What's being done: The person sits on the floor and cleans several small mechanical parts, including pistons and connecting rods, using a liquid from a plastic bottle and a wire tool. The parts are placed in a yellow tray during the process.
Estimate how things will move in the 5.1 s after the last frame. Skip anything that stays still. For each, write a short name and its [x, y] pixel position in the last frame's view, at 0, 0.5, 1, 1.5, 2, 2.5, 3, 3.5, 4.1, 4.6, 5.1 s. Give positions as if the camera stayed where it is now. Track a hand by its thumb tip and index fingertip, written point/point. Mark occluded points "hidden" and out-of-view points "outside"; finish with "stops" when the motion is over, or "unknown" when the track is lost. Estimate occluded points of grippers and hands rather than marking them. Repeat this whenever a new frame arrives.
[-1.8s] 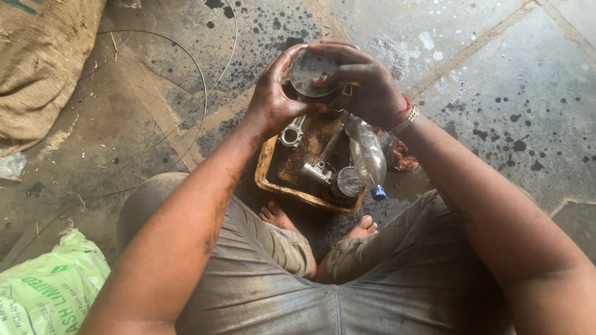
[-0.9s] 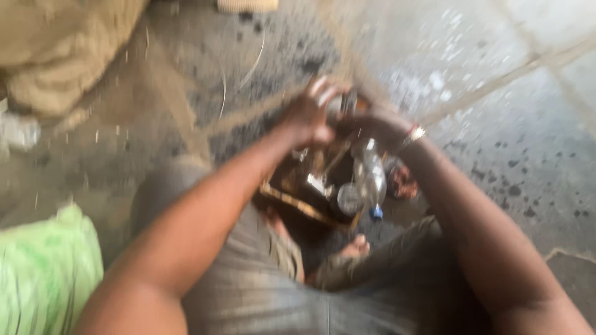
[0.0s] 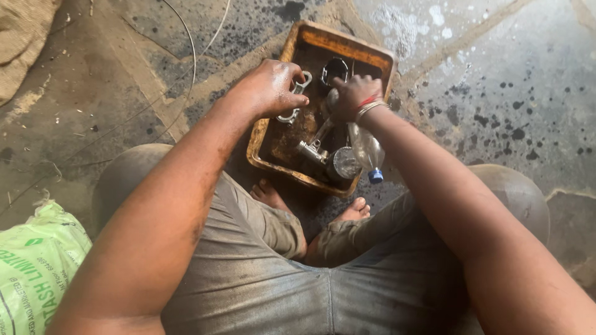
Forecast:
large dark metal piston: [337, 99] [334, 100] [329, 102] [324, 104] [351, 82] [348, 74] [364, 77] [369, 68] [389, 97] [363, 88] [342, 77]
small silver piston: [345, 164] [339, 168] [333, 129] [332, 135] stops
metal connecting rod: [295, 97] [292, 101] [289, 105] [287, 109] [287, 109] [287, 109] [287, 109] [287, 109] [287, 109] hidden hidden
left hand: [305, 104]/[301, 79] [344, 135]/[339, 108] [356, 126]/[343, 112] [327, 68]/[310, 54] [355, 54]/[366, 44] [350, 69]/[348, 34] [359, 109]/[365, 30] [371, 96]/[354, 24] [386, 126]/[359, 53] [361, 87]/[339, 53] [346, 69]/[319, 46]
right hand: [329, 109]/[338, 85] [313, 154]/[308, 134] [335, 178]/[331, 155] [322, 135]/[314, 73] [360, 135]/[387, 38] [355, 124]/[378, 30] [351, 121]/[385, 34] [372, 100]/[401, 11] [431, 119]/[444, 31] [397, 94]/[398, 47] [376, 76]/[383, 42]

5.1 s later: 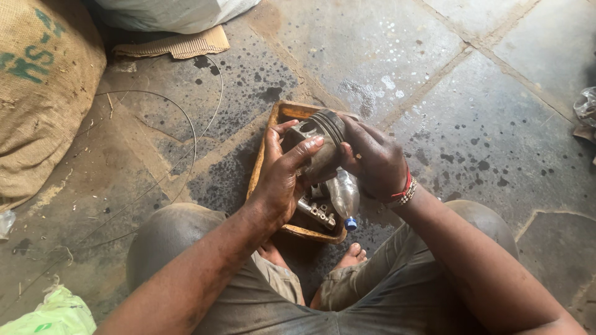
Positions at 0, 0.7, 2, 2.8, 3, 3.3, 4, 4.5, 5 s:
large dark metal piston: [315, 145] [315, 139] [324, 141] [313, 136] [310, 126] [316, 128] [302, 137] [324, 161] [327, 158]
clear plastic bottle with blue cap: [344, 194] [344, 194] [344, 194] [344, 194] [344, 194] [342, 187] [355, 67] [350, 62] [341, 62]
left hand: [315, 141]/[294, 122] [303, 133]/[288, 116] [317, 150]/[307, 109] [304, 130]/[310, 123] [292, 124]/[307, 114] [284, 118]/[320, 110] [278, 130]/[299, 117] [304, 147]/[322, 140] [308, 142]/[329, 135]
right hand: [343, 142]/[343, 116] [348, 137]/[335, 116] [335, 175]/[345, 109] [339, 144]/[346, 106] [364, 121]/[358, 117] [331, 175]/[352, 158] [355, 90]/[348, 89] [335, 100]/[362, 28] [325, 104]/[366, 16]

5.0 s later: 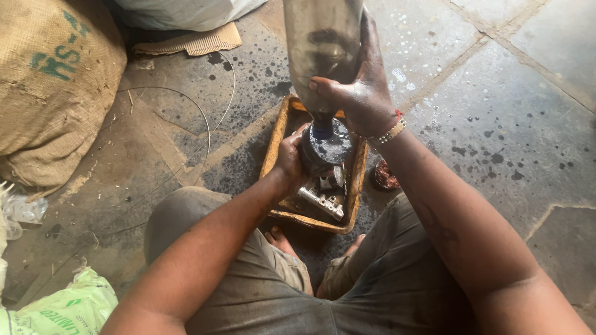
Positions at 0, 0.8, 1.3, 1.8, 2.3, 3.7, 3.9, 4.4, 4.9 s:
large dark metal piston: [326, 145] [327, 142] [326, 139] [324, 135] [320, 131] [322, 130] [322, 130] [319, 126] [313, 121]
clear plastic bottle with blue cap: [323, 45] [306, 55] [302, 59] [306, 60] [311, 60] [324, 59] [326, 60] [332, 57] [323, 60]
left hand: [307, 129]/[328, 123] [306, 132]/[319, 118] [307, 129]/[318, 116] [306, 122]/[317, 112] [314, 123]/[307, 109] [317, 123]/[305, 114] [319, 122]/[304, 112] [324, 124]/[303, 111] [327, 140]/[311, 104]
right hand: [314, 87]/[354, 3] [307, 92]/[359, 8] [312, 81]/[367, 2] [318, 76]/[359, 5] [320, 71]/[350, 13] [336, 51]/[355, 21] [335, 50]/[354, 17] [334, 54]/[349, 34] [333, 53]/[344, 29]

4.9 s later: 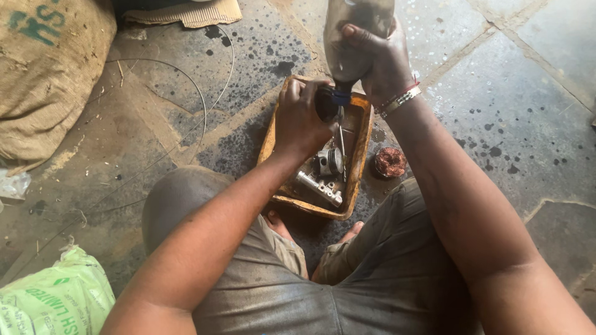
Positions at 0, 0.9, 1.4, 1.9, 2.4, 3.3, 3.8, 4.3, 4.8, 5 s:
large dark metal piston: [321, 102] [327, 103] [308, 105] [283, 86] [283, 105] [265, 82] [274, 89] [284, 96] [321, 106] [325, 108]
clear plastic bottle with blue cap: [358, 26] [354, 29] [361, 31] [340, 44] [324, 47] [336, 48] [337, 49] [325, 43] [364, 31] [361, 36]
left hand: [335, 124]/[321, 84] [345, 116]/[327, 72] [305, 95]/[294, 93] [266, 87]/[315, 94] [275, 78]/[300, 85] [247, 81]/[280, 82] [288, 69]/[325, 81] [266, 74]/[306, 85] [309, 87]/[310, 104] [326, 105]/[310, 101]
right hand: [350, 29]/[363, 4] [346, 38]/outside [358, 39]/[357, 16] [320, 77]/[341, 37] [306, 110]/[311, 54] [290, 98]/[339, 58] [335, 108]/[302, 57] [317, 82]/[318, 35] [364, 38]/[367, 12] [357, 45]/[371, 7]

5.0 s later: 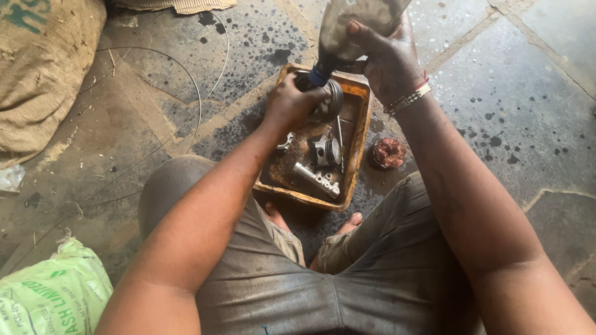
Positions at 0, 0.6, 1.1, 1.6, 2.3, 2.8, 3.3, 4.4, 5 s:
large dark metal piston: [322, 99] [320, 94] [320, 101] [318, 97] [316, 101] [315, 109] [299, 113] [301, 115] [304, 100]
clear plastic bottle with blue cap: [359, 22] [356, 23] [369, 20] [361, 25] [351, 29] [363, 43] [347, 96] [356, 91] [366, 88]
left hand: [324, 95]/[307, 91] [317, 115]/[307, 84] [311, 86]/[306, 98] [306, 76]/[313, 91] [311, 83]/[306, 93] [313, 129]/[304, 97] [308, 126]/[282, 93] [306, 128]/[287, 100] [304, 89]/[291, 97]
right hand: [354, 31]/outside [352, 32]/outside [368, 19]/outside [355, 29]/outside [337, 45]/outside [358, 41]/[352, 43] [352, 89]/[347, 100] [376, 70]/[369, 65] [309, 99]/[309, 82]

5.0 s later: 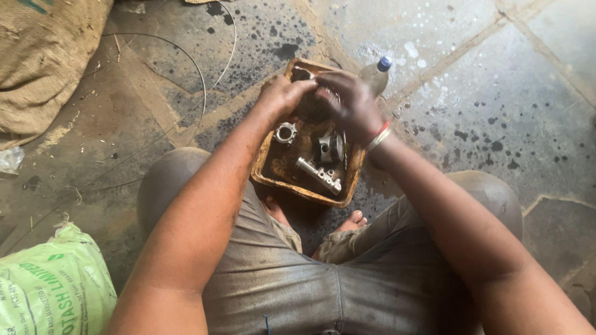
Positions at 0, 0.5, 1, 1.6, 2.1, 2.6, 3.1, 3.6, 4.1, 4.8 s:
large dark metal piston: [312, 93] [324, 83] [301, 70] [304, 84] [299, 82] [307, 86] [298, 80] [337, 119] [293, 79] [322, 89]
left hand: [312, 82]/[298, 90] [310, 80]/[312, 66] [275, 64]/[302, 60] [282, 78]/[298, 88] [294, 75]/[295, 87] [299, 79]/[295, 83] [280, 70]/[308, 77] [319, 100]/[317, 115] [269, 60]/[283, 78] [293, 85]/[285, 88]
right hand: [317, 91]/[318, 75] [312, 98]/[335, 52] [303, 95]/[324, 51] [294, 111]/[329, 57] [345, 102]/[345, 106] [330, 99]/[329, 98] [317, 86]/[314, 64] [369, 44]/[370, 31] [423, 33]/[351, 34] [314, 118]/[334, 69]

